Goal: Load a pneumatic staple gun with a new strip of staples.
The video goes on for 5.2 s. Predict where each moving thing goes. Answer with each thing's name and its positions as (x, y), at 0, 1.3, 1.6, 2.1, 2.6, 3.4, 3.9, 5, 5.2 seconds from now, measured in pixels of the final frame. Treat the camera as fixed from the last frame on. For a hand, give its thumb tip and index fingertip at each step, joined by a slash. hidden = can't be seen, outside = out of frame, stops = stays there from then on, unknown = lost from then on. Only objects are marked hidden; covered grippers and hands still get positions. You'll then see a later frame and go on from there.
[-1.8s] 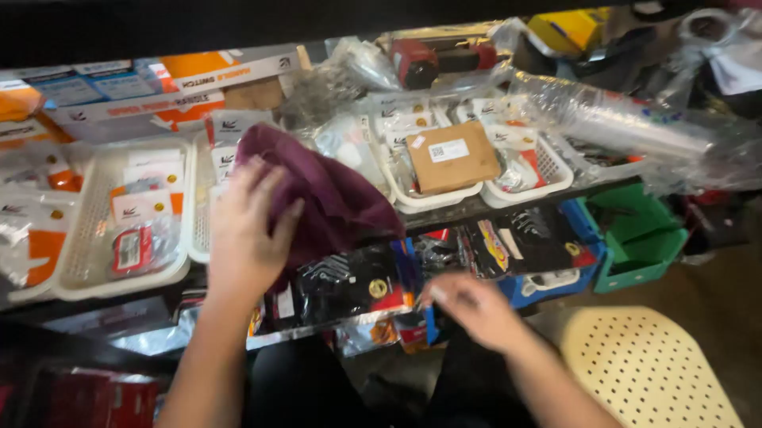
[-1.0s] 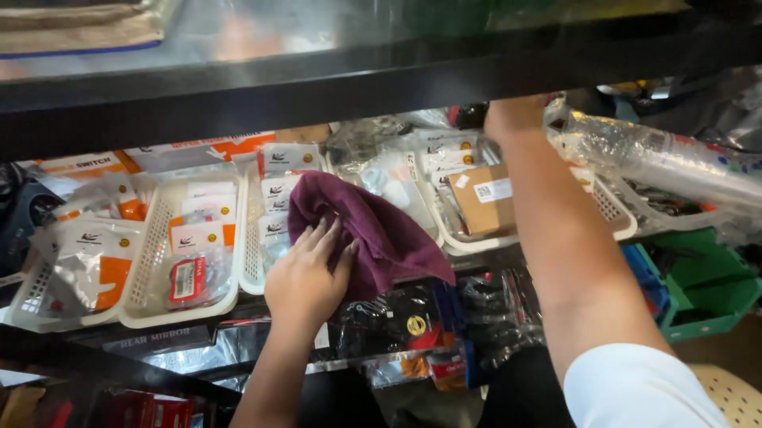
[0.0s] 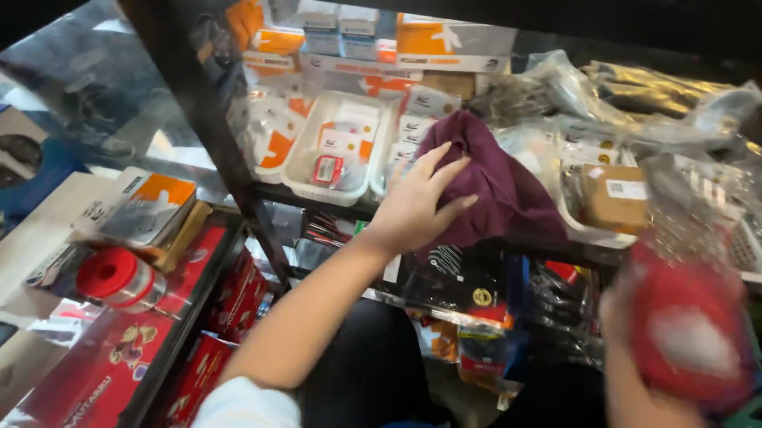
red pneumatic staple gun: (685, 303) (422, 330) (424, 343) (425, 350) (426, 358) (404, 351) (421, 364) (400, 340) (404, 338)
left hand: (470, 201)/(464, 159) (374, 350)/(378, 338) (373, 358)/(379, 335) (381, 352)/(387, 322) (365, 363)/(375, 325) (383, 346)/(392, 305) (376, 391)/(381, 347) (361, 306)/(380, 312) (371, 314)/(375, 332)
right hand: (611, 292)/(637, 283) (420, 357)/(399, 334) (400, 380)/(402, 351) (415, 382)/(409, 360) (426, 363)/(398, 357) (427, 385)/(408, 383) (430, 413)/(415, 357) (391, 382)/(373, 347) (397, 384)/(376, 353)

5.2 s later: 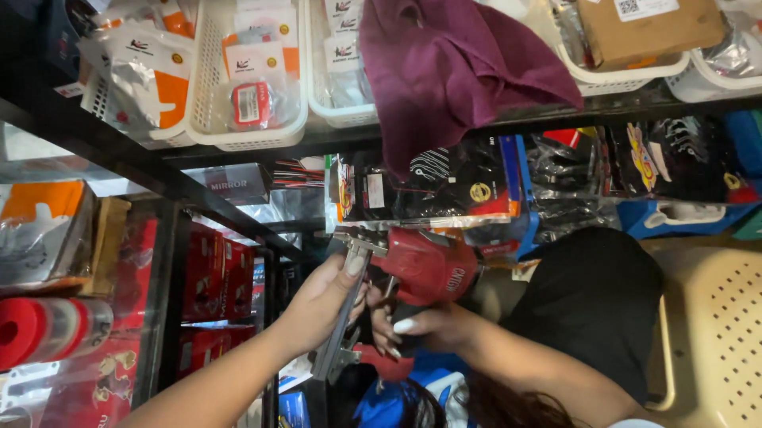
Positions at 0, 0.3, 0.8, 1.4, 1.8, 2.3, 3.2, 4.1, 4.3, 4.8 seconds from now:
red pneumatic staple gun: (399, 288) (406, 287) (407, 284) (400, 282) (402, 286) (432, 250) (523, 214) (506, 218) (474, 240) (422, 269)
left hand: (352, 264)/(366, 278) (360, 268)/(373, 278) (359, 267)/(378, 266) (358, 258)/(375, 260) (359, 261)/(376, 257) (354, 285)/(348, 265) (355, 314)/(360, 282) (356, 314)/(358, 284) (357, 308)/(361, 280) (360, 279)/(348, 270)
right hand: (409, 331)/(374, 305) (410, 324)/(394, 312) (413, 325)/(386, 302) (398, 308)/(381, 283) (399, 309)/(381, 288) (438, 277)/(436, 249) (495, 221)/(506, 203) (490, 224)/(493, 206) (482, 244)/(465, 223) (422, 290)/(409, 272)

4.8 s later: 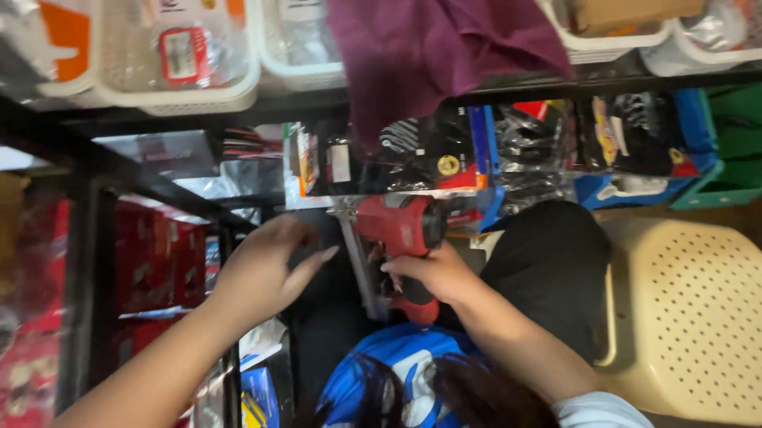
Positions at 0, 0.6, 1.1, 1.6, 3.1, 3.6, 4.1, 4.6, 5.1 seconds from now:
red pneumatic staple gun: (393, 244) (372, 281) (367, 260) (390, 261) (369, 258) (380, 264) (387, 267) stops
left hand: (327, 259)/(313, 249) (380, 326)/(374, 243) (377, 293)/(385, 244) (313, 233)/(303, 167) (339, 239)/(346, 260) (367, 262)/(367, 261) (371, 281)/(372, 269) (373, 279)/(373, 266) (372, 271)/(370, 267)
right hand: (393, 265)/(380, 247) (368, 303)/(360, 268) (357, 279)/(348, 255) (385, 267)/(368, 246) (393, 235)/(368, 246) (387, 222)/(355, 241) (391, 218)/(355, 242) (394, 222)/(361, 245) (389, 223)/(354, 252)

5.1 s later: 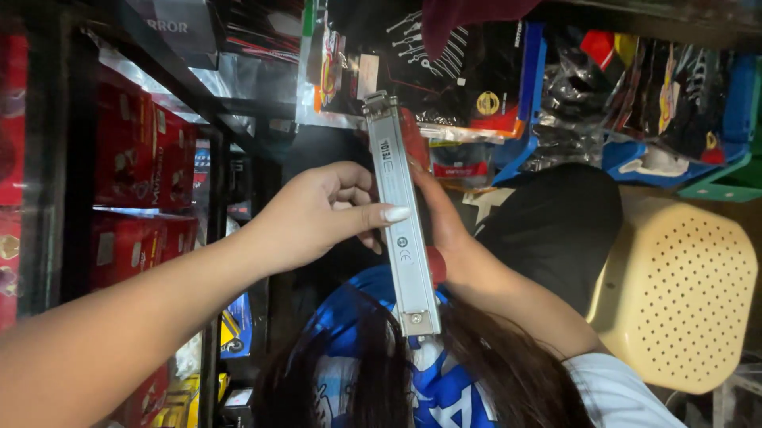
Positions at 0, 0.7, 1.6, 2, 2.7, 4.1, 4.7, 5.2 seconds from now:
red pneumatic staple gun: (407, 214) (404, 196) (410, 222) (422, 222) (424, 201) (387, 175) (407, 193) (426, 220)
left hand: (392, 211)/(386, 206) (406, 320)/(377, 266) (366, 361)/(353, 305) (391, 258)/(335, 219) (385, 241)/(365, 226) (333, 145)/(341, 189) (347, 165)/(353, 196) (364, 186)/(377, 205)
right hand: (414, 160)/(366, 186) (424, 162)/(383, 170) (445, 172)/(406, 190) (449, 210)/(410, 192) (450, 203)/(430, 203) (435, 229)/(364, 198) (355, 268)/(309, 265) (342, 277)/(312, 245)

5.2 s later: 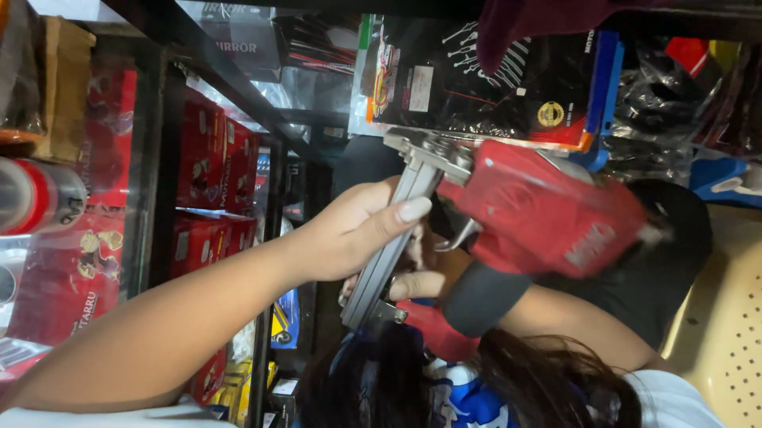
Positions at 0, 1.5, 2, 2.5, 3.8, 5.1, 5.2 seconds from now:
red pneumatic staple gun: (476, 238) (517, 287) (491, 244) (440, 205) (394, 192) (417, 205) (432, 202)
left hand: (414, 202)/(426, 220) (433, 269)/(411, 231) (420, 233)/(401, 221) (413, 188)/(384, 190) (377, 161)/(389, 185) (413, 206)/(435, 181) (419, 209)/(440, 180)
right hand: (389, 290)/(361, 257) (411, 284)/(402, 265) (414, 291)/(399, 271) (481, 186)/(443, 202) (416, 234)/(409, 213) (487, 228)/(471, 174) (462, 263)/(459, 186)

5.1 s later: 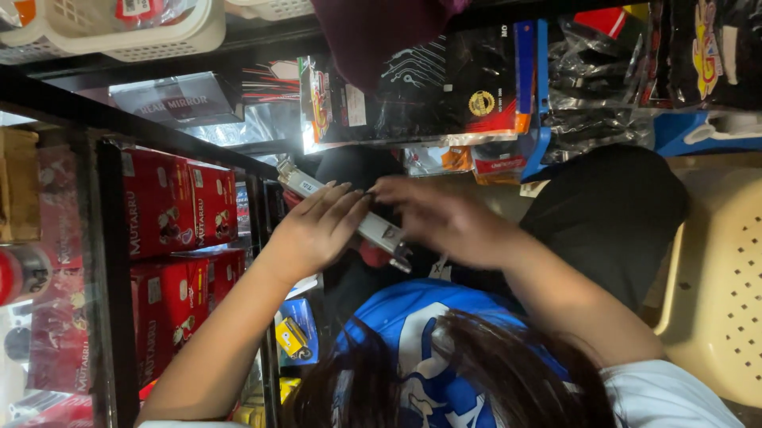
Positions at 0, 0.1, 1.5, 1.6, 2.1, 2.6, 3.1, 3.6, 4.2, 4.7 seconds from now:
red pneumatic staple gun: (351, 220) (357, 217) (368, 195) (367, 205) (370, 196) (371, 197) (369, 206) (357, 207) (363, 225) (342, 227)
left hand: (349, 222)/(363, 195) (355, 224)/(364, 194) (361, 198)/(340, 168) (353, 191)/(340, 182) (372, 189)/(341, 200) (374, 184)/(343, 176) (373, 159)/(334, 148) (354, 94)/(305, 108) (296, 120)/(263, 112) (244, 129)/(232, 132)
right hand: (404, 234)/(384, 185) (390, 270)/(376, 198) (373, 210)/(358, 203) (364, 221)/(353, 215) (339, 248)/(349, 223) (337, 246)/(344, 220) (347, 229)/(352, 215) (364, 215)/(344, 206) (363, 203)/(349, 226) (354, 208)/(341, 242)

